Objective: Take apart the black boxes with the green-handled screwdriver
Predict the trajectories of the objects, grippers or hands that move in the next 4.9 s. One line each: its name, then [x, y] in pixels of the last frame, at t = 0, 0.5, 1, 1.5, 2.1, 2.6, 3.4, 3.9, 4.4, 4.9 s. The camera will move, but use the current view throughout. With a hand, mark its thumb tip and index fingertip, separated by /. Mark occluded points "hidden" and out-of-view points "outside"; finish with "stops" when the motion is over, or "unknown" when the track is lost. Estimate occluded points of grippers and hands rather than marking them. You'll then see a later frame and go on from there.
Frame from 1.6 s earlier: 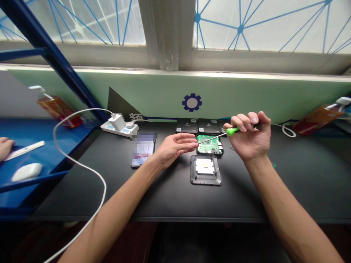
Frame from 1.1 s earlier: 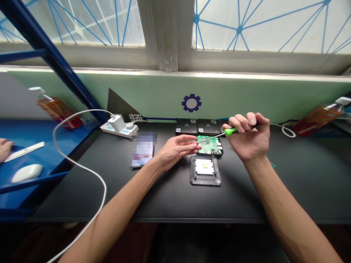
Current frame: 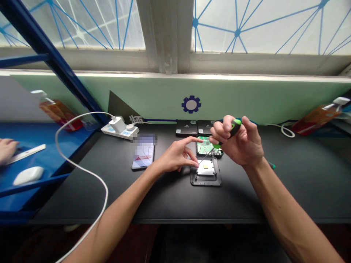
lime green and black screwdriver: [220, 142] [206, 140] [204, 140] [208, 139] [207, 141] [211, 138] [209, 138] stops
left hand: [202, 168]/[202, 143] [202, 168]/[200, 150] [203, 169]/[199, 160] [202, 169]/[198, 160] [202, 169]/[198, 163] [196, 151]/[190, 145] [199, 176]/[198, 167] [200, 176]/[196, 168] [200, 177]/[196, 168] [202, 178]/[195, 164]
right hand: [243, 116]/[234, 132] [212, 123]/[202, 136] [208, 124]/[197, 139] [211, 126]/[201, 137] [210, 129]/[201, 137] [218, 120]/[206, 135] [212, 129]/[208, 128] [211, 132]/[207, 131] [209, 136]/[207, 129] [213, 131]/[205, 132]

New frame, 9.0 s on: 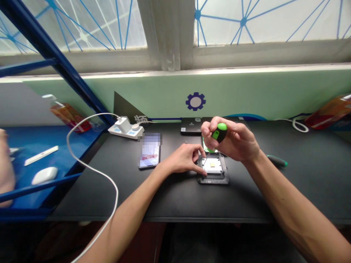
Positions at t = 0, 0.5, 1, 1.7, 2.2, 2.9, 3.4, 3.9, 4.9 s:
lime green and black screwdriver: [217, 137] [219, 136] [218, 134] [218, 134] [220, 134] [263, 121] [295, 142] [274, 148] [278, 150]
left hand: [211, 177]/[203, 161] [209, 177]/[202, 162] [212, 178]/[202, 162] [209, 177]/[202, 161] [209, 177]/[202, 161] [210, 175]/[205, 160] [181, 134]/[181, 134] [186, 142]/[186, 139] [205, 158]/[204, 158]
right hand: [226, 123]/[213, 130] [227, 125]/[214, 127] [223, 127]/[216, 126] [226, 121]/[212, 128] [222, 130]/[217, 127] [293, 92]/[269, 107] [293, 150]/[293, 147] [280, 153]/[275, 150] [231, 181]/[226, 180]

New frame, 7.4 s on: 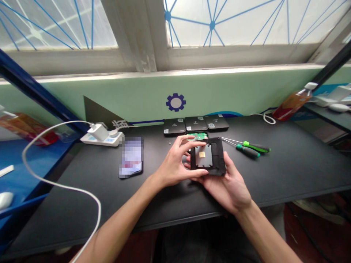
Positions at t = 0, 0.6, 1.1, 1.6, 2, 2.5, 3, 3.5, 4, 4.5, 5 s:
black box cover with metal plate and label: [207, 157] [232, 154] [241, 150] [202, 148] [198, 150] [197, 151] [196, 151] [190, 151] stops
black box shell with green circuit board: [199, 136] [198, 143] [199, 150] [190, 157] [192, 161] [190, 161] [194, 164] [190, 167] [191, 169] [191, 167] [193, 165]
left hand: [207, 174]/[206, 147] [191, 152]/[195, 143] [191, 161]/[188, 160] [192, 167]/[191, 138] [192, 167]/[191, 138] [193, 166]/[191, 138] [187, 143]/[183, 136] [185, 139]/[187, 141] [185, 139]/[186, 143] stops
right hand: [224, 150]/[198, 150] [250, 150]/[221, 147] [248, 151]/[235, 141] [199, 161]/[198, 140] [196, 163]/[194, 144] [194, 164]/[195, 146] [199, 163]/[194, 143] [199, 140]/[196, 132] [200, 140]/[199, 141] stops

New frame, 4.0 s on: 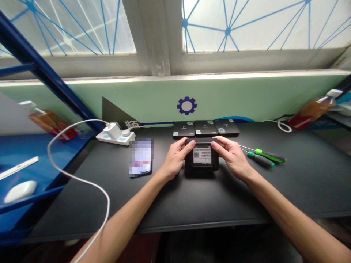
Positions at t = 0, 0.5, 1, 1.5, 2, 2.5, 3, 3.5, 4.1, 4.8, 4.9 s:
black box cover with metal plate and label: [202, 155] [202, 155] [204, 154] [208, 143] [207, 142] [207, 143] [207, 152] [204, 166] [201, 168] stops
black box shell with green circuit board: [201, 172] [202, 171] [204, 168] [208, 157] [207, 156] [207, 156] [207, 162] [205, 180] [202, 181] stops
left hand: [197, 141]/[196, 146] [198, 142]/[197, 145] [198, 141]/[196, 147] [205, 149]/[205, 150] [203, 148]/[204, 149] [203, 148]/[204, 148] [198, 142]/[202, 145] [184, 139]/[186, 140] [181, 146]/[181, 144] [176, 136]/[175, 137] [173, 132]/[173, 134]
right hand: [211, 143]/[210, 144] [213, 144]/[211, 144] [214, 142]/[211, 144] [217, 142]/[215, 137] [215, 148]/[213, 138] [214, 150]/[213, 138] [214, 146]/[213, 145] [205, 159]/[204, 153] [202, 159]/[200, 155] [195, 146]/[195, 146] [188, 144]/[187, 144]

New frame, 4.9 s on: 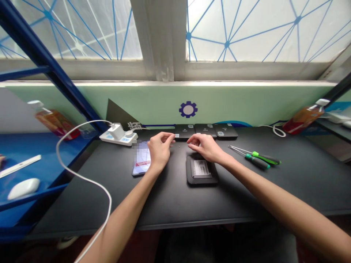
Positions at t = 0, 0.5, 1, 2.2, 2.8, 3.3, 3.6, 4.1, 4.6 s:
left hand: [176, 134]/[175, 136] [176, 133]/[170, 131] [186, 141]/[181, 137] [192, 146]/[188, 140] [194, 145]/[187, 139] [198, 145]/[191, 140] [201, 146]/[194, 141] stops
right hand: [189, 146]/[188, 146] [179, 147]/[180, 149] [198, 141]/[200, 143] [195, 157]/[196, 158] [196, 154]/[196, 155] [198, 145]/[197, 146] [199, 145]/[200, 148] [214, 169]/[216, 172] [212, 174]/[216, 176]

